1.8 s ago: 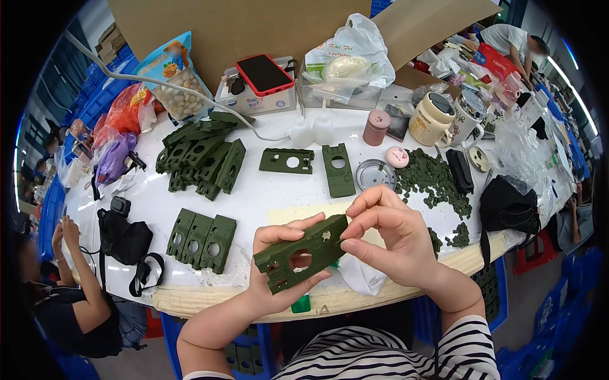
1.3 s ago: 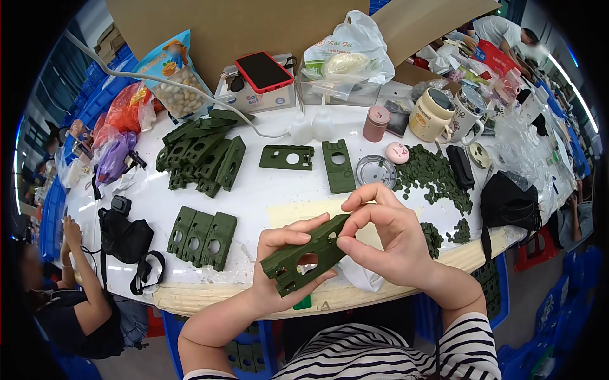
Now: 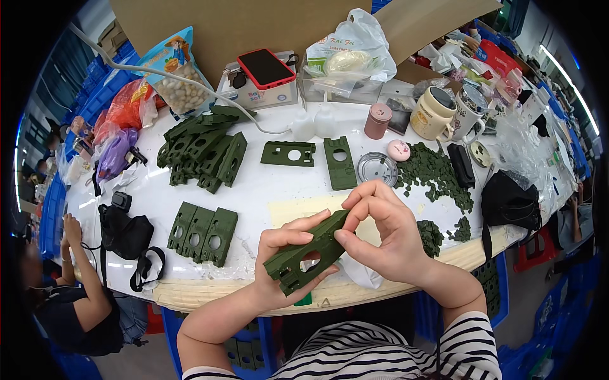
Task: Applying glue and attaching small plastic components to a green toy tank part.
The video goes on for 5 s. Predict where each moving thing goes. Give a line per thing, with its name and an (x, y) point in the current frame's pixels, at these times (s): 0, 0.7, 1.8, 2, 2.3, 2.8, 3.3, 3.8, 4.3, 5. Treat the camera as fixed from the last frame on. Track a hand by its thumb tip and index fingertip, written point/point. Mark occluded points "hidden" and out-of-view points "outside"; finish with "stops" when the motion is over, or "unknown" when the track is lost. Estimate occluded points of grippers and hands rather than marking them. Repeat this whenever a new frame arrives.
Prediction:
green toy tank hull: (307, 253) (298, 238) (323, 246) (329, 254) (334, 259) (327, 250) stops
small green plastic grille: hidden hidden (368, 206) (353, 222) (354, 223) (339, 225) (312, 248) stops
left hand: (335, 271)/(309, 234) (317, 266)/(288, 209) (326, 273)/(329, 207) (330, 281)/(339, 215) (335, 286)/(347, 222) (330, 280)/(333, 214) (335, 277)/(340, 228) stops
right hand: (342, 239)/(351, 233) (402, 232)/(404, 220) (372, 211)/(369, 198) (364, 225)/(354, 214) (363, 223)/(349, 213) (349, 230)/(348, 223) (328, 251)/(330, 244) stops

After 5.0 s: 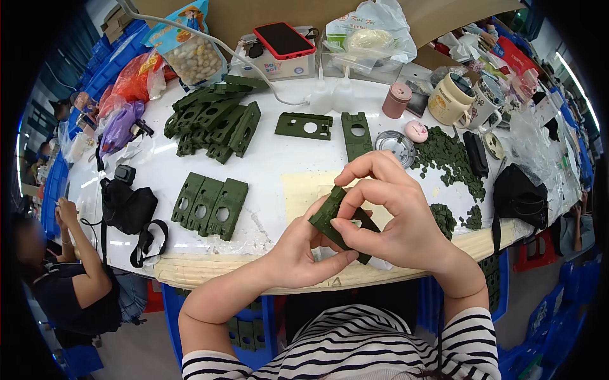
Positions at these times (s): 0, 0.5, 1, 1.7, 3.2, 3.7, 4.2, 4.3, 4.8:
green toy tank hull: (342, 224) (344, 230) (349, 235) (351, 246) (319, 219) (325, 210) (339, 183) (324, 183) (315, 182)
tiny green plastic insert: hidden hidden hidden hidden hidden hidden (435, 190) (434, 189) (369, 179)
left hand: (351, 258)/(358, 198) (353, 260)/(360, 211) (351, 265)/(362, 216) (349, 274)/(367, 217) (324, 256)/(325, 179) (333, 234)/(338, 178) (344, 202)/(353, 149) (329, 201)/(340, 150) (329, 205)/(330, 151)
right hand: (345, 224)/(352, 217) (347, 225)/(358, 219) (349, 226)/(361, 220) (362, 230)/(383, 211) (464, 217)/(468, 215) (465, 212)/(471, 212) (443, 194)/(445, 188) (442, 191)/(441, 185) (383, 182)/(376, 173)

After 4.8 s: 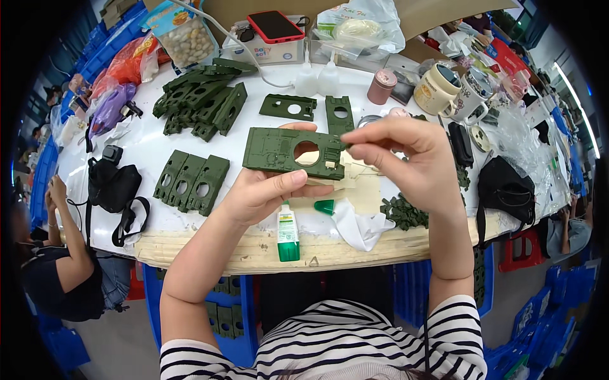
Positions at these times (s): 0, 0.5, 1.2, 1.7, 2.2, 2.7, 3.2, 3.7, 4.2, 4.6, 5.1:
green toy tank hull: (294, 153) (301, 164) (304, 169) (303, 171) (303, 174) (295, 179) (299, 178) (301, 167) (247, 168) (262, 165) (262, 159)
tiny green plastic insert: (346, 147) (349, 178) (345, 185) (344, 186) (342, 188) (339, 184) (336, 186) hidden hidden hidden hidden
left hand: (305, 173)/(310, 125) (313, 181)/(320, 136) (318, 189)/(324, 143) (319, 191)/(324, 145) (321, 197)/(325, 148) (313, 201)/(317, 149) (318, 199)/(323, 148) (309, 185)/(321, 136) (240, 176)/(246, 151) (256, 169)/(259, 148) (272, 177)/(250, 137)
right hand: (361, 150)/(354, 142) (357, 183)/(363, 176) (353, 189)/(361, 184) unknown

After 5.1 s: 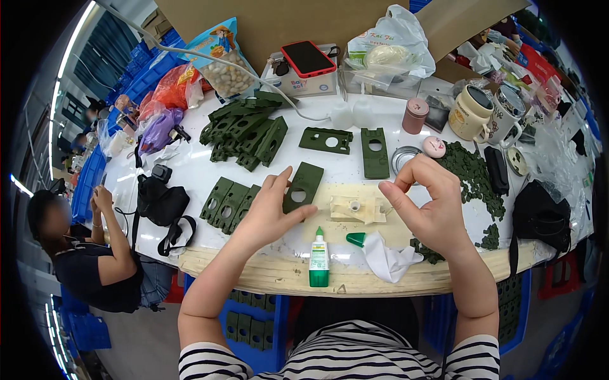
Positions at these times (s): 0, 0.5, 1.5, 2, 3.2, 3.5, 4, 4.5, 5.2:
green toy tank hull: (302, 189) (249, 238) (219, 318) hidden hidden hidden hidden hidden hidden
green toy tank hull: (247, 204) (247, 204) (247, 204) (256, 209) (350, 192) (343, 200) (334, 203) (332, 211) (329, 217)
small green plastic hatch: hidden hidden hidden hidden hidden hidden (398, 196) (370, 210) (363, 216)
left hand: (309, 209)/(289, 170) (249, 267)/(222, 211) (201, 318)/(193, 311) (255, 220)/(242, 213) (343, 226)/(345, 173) (337, 237)/(340, 185) (344, 238)/(344, 189) (348, 247)/(342, 196) (351, 249)/(343, 199)
right hand: (388, 186)/(405, 192) (393, 179)/(408, 181) (375, 200)/(393, 201) (363, 222)/(383, 219) (446, 191)/(449, 186) (445, 197)/(446, 189) (409, 194)/(404, 188) (379, 216)/(369, 202) (371, 223)/(373, 215)

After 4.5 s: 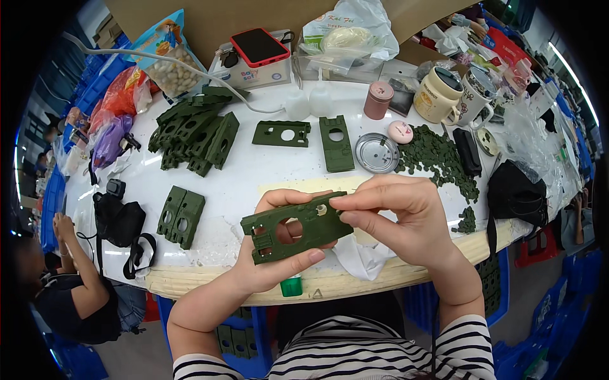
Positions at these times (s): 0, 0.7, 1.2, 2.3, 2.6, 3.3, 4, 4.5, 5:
green toy tank hull: (297, 227) (297, 234) (299, 238) (302, 235) (309, 236) (319, 236) (326, 239) (330, 241) (332, 240)
small green plastic grille: hidden hidden hidden hidden hidden (375, 192) (357, 195) (357, 206) (324, 234)
left hand: (319, 253)/(306, 198) (322, 255)/(307, 203) (326, 260)/(309, 210) (323, 258)/(313, 199) (306, 259)/(325, 195) (304, 241)/(337, 204) (320, 249)/(342, 208) (331, 263)/(340, 205) (342, 271)/(349, 218)
right hand: (350, 218)/(338, 204) (342, 226)/(344, 218) (336, 226)/(340, 218) (347, 211)/(363, 208) (407, 222)/(413, 211) (383, 200)/(380, 193) (367, 193)/(359, 189) (366, 206)/(364, 201) (335, 240)/(342, 232)

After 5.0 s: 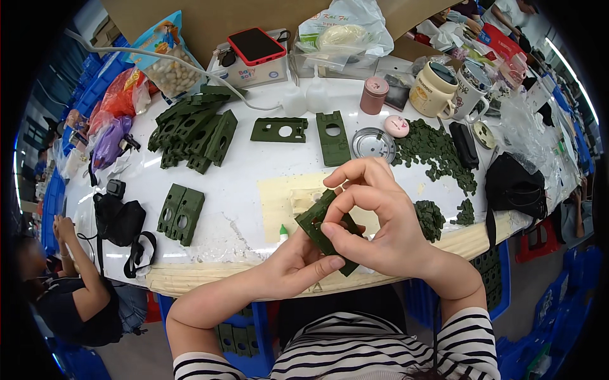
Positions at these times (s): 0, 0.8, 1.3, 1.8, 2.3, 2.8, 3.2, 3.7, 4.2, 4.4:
green toy tank hull: (330, 231) (329, 229) (329, 232) (335, 240) (332, 271) (300, 224) (292, 228) (299, 228) (303, 228) (301, 219)
left hand: (341, 262)/(346, 210) (343, 259)/(349, 216) (344, 261)/(349, 218) (337, 266)/(348, 222) (311, 286)/(354, 262) (306, 262)/(290, 172) (300, 261)/(301, 189) (306, 263)/(310, 191) (312, 260)/(313, 190) (315, 247)/(307, 177)
right hand: (333, 231)/(340, 222) (330, 229)/(341, 222) (330, 228)/(343, 221) (337, 230)/(354, 215) (361, 281)/(328, 211) (331, 255)/(333, 191) (463, 208)/(466, 210) (460, 205)/(460, 203) (461, 195)/(463, 197) (440, 184)/(447, 187)

